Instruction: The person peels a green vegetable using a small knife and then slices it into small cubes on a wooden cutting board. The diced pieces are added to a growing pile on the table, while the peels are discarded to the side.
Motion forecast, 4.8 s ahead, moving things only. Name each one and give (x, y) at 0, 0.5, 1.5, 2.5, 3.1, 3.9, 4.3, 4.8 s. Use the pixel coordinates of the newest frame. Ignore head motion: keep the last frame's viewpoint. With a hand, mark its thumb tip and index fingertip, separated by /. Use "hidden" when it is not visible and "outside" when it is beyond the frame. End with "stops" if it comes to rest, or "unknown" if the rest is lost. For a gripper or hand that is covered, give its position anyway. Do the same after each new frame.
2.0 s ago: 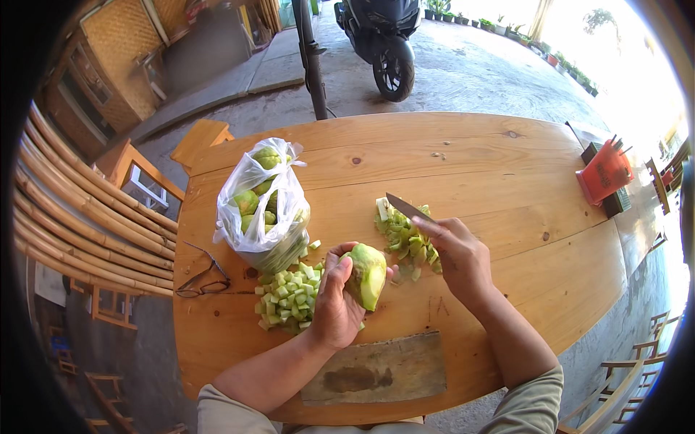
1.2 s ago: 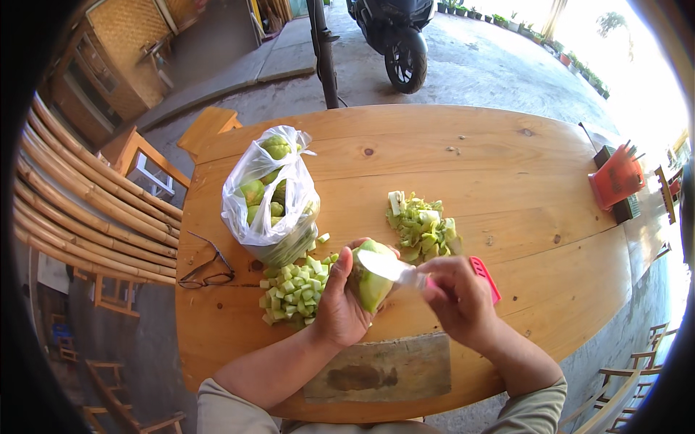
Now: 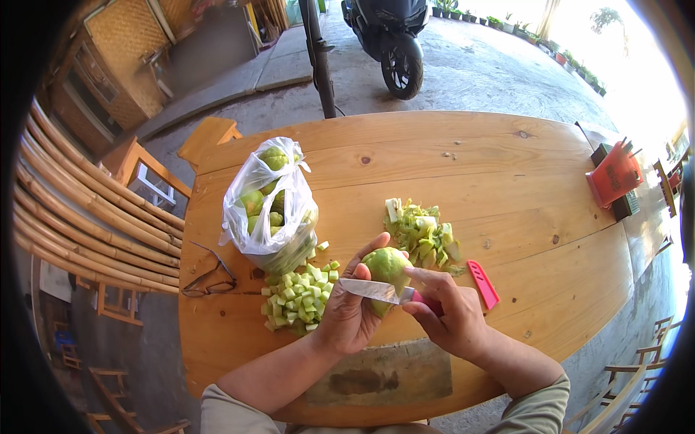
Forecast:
partly peeled green chayote: (384, 276) (396, 290) (382, 274) (388, 283) (393, 288) (393, 280) (391, 282) (388, 275)
small knife with pink handle: (392, 293) (405, 274) (401, 287) (402, 297) (426, 234) (408, 293) stops
left hand: (353, 265)/(379, 239) (379, 279)/(392, 246) (352, 260)/(372, 244) (374, 276)/(390, 255) (372, 267)/(395, 253) (368, 270)/(385, 249) (369, 272)/(386, 250) (353, 261)/(382, 243)
right hand: (404, 308)/(405, 271) (414, 295)/(419, 270) (413, 302)/(410, 255) (412, 312)/(413, 283) (438, 253)/(437, 225) (419, 307)/(412, 257) (414, 308)/(409, 271) (416, 308)/(410, 259)

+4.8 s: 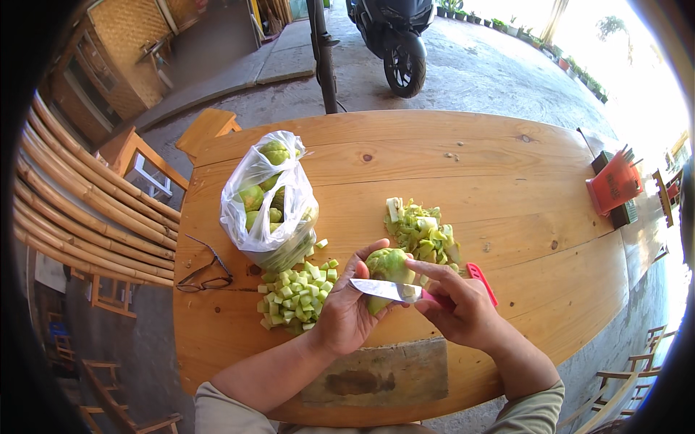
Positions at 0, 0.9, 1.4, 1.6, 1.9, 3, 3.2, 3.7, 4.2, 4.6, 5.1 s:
partly peeled green chayote: (388, 276) (390, 287) (381, 277) (382, 277) (383, 281) (390, 287) (392, 289) (398, 295) (396, 287) (390, 276) (387, 275)
small knife with pink handle: (404, 292) (411, 259) (424, 246) (422, 243) (417, 264) (403, 295) (403, 295) (407, 290) (435, 251) (437, 244) (393, 315)
left hand: (353, 260)/(382, 243) (364, 267)/(392, 250) (350, 257)/(381, 242) (352, 257)/(381, 242) (353, 259)/(384, 244) (372, 271)/(399, 256) (378, 275)/(400, 259) (389, 290)/(403, 263) (383, 277)/(400, 257) (366, 262)/(388, 245) (357, 261)/(376, 248)
right hand: (415, 309)/(412, 261) (427, 279)/(426, 254) (435, 263)/(436, 232) (435, 264)/(434, 232) (431, 282)/(433, 238) (415, 308)/(414, 272) (416, 309)/(414, 279) (416, 302)/(419, 289) (438, 262)/(426, 249) (443, 260)/(437, 230) (408, 329)/(396, 281)

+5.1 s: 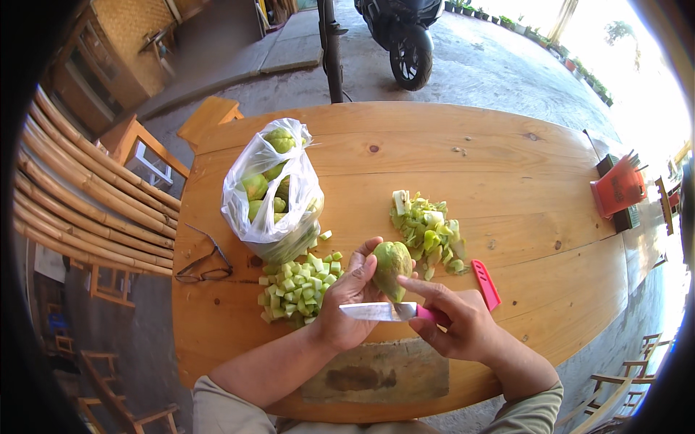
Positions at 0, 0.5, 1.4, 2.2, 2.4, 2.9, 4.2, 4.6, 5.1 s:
partly peeled green chayote: (392, 269) (391, 268) (390, 272) (387, 271) (388, 273) (391, 277) (395, 285) (397, 289) (400, 297)
small knife with pink handle: (397, 311) (397, 311) (397, 302) (395, 304) (393, 301) (394, 297) (398, 300) (399, 296) (409, 292)
left hand: (361, 254)/(382, 241) (364, 256)/(379, 240) (370, 262)/(375, 246) (366, 265)/(371, 244) (367, 268)/(373, 245) (369, 268)/(376, 249) (378, 283)/(382, 254) (383, 291)/(383, 258) (396, 309)/(391, 268)
right hand: (412, 325)/(402, 276) (413, 324)/(403, 277) (409, 316)/(405, 283) (408, 318)/(403, 279) (406, 315)/(402, 284) (408, 312)/(406, 277) (413, 315)/(412, 279) (413, 311)/(414, 284) (417, 311)/(416, 282)

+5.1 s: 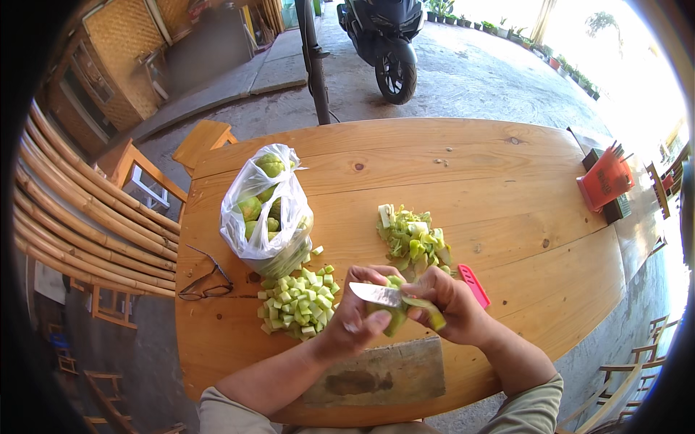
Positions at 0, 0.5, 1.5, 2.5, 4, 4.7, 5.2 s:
partly peeled green chayote: (388, 303) (374, 290) (361, 277) (363, 278) (371, 295) (365, 287) (358, 282)
small knife with pink handle: (395, 297) (410, 241) (369, 297) (369, 290) (375, 291) (415, 241) (372, 301)
left hand: (385, 314)/(378, 277) (355, 280)/(365, 259) (334, 264)/(349, 252) (335, 267)/(351, 253) (359, 290)/(361, 259) (350, 275)/(356, 258) (339, 270)/(350, 254)
right hand: (405, 315)/(401, 288) (422, 252)/(418, 229) (384, 312)/(380, 257) (385, 304)/(377, 265) (387, 306)/(392, 282) (417, 246)/(402, 237) (387, 315)/(381, 262)

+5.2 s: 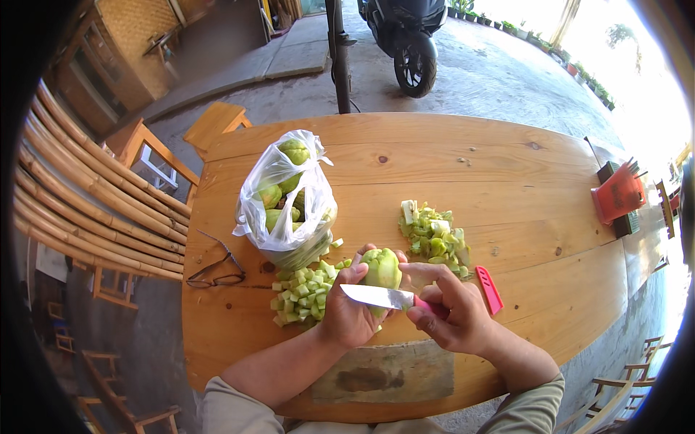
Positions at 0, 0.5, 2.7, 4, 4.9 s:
partly peeled green chayote: (380, 278) (382, 277) (383, 297) (384, 289) (379, 284)
small knife with pink handle: (395, 298) (392, 294) (395, 295) (416, 245) (432, 236)
left hand: (362, 265)/(373, 249) (352, 264)/(383, 252) (358, 265)/(385, 267) (369, 255)/(390, 263) (352, 248)/(385, 256)
right hand: (409, 313)/(407, 260) (400, 313)/(401, 263) (404, 315)/(405, 272) (432, 262)/(432, 235) (437, 251)/(443, 236)

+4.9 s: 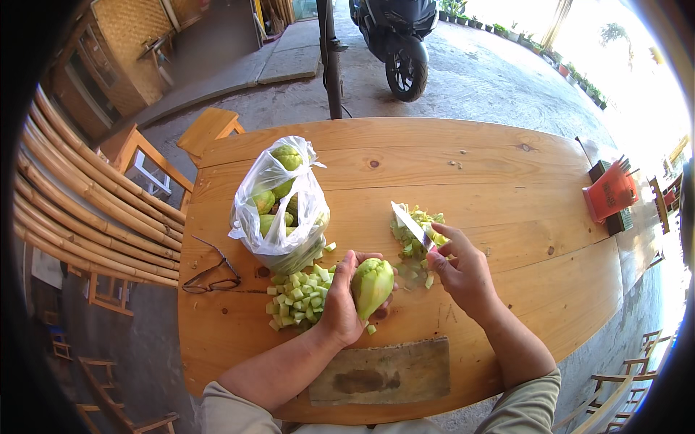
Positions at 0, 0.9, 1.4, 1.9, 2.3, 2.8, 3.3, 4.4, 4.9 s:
partly peeled green chayote: (372, 286) (391, 268) (390, 270) (390, 270) (393, 273) (394, 276) (394, 280) (384, 277) (382, 273)
small knife with pink handle: (424, 239) (404, 300) (402, 306) (399, 303) (398, 297) (401, 293) (399, 290) (424, 235) (401, 303)
left hand: (345, 251)/(378, 259) (363, 254)/(392, 238) (363, 257)/(389, 241) (365, 260)/(388, 243) (367, 264)/(392, 246) (367, 268)/(390, 247) (371, 272)/(394, 250) (364, 264)/(381, 240) (359, 266)/(373, 242)
right hand: (429, 253)/(435, 238) (417, 311)/(419, 288) (414, 318)/(407, 279) (412, 317)/(406, 283) (408, 313)/(408, 291) (409, 309)/(413, 282) (411, 307)/(415, 285) (436, 254)/(430, 239) (414, 317)/(411, 269)

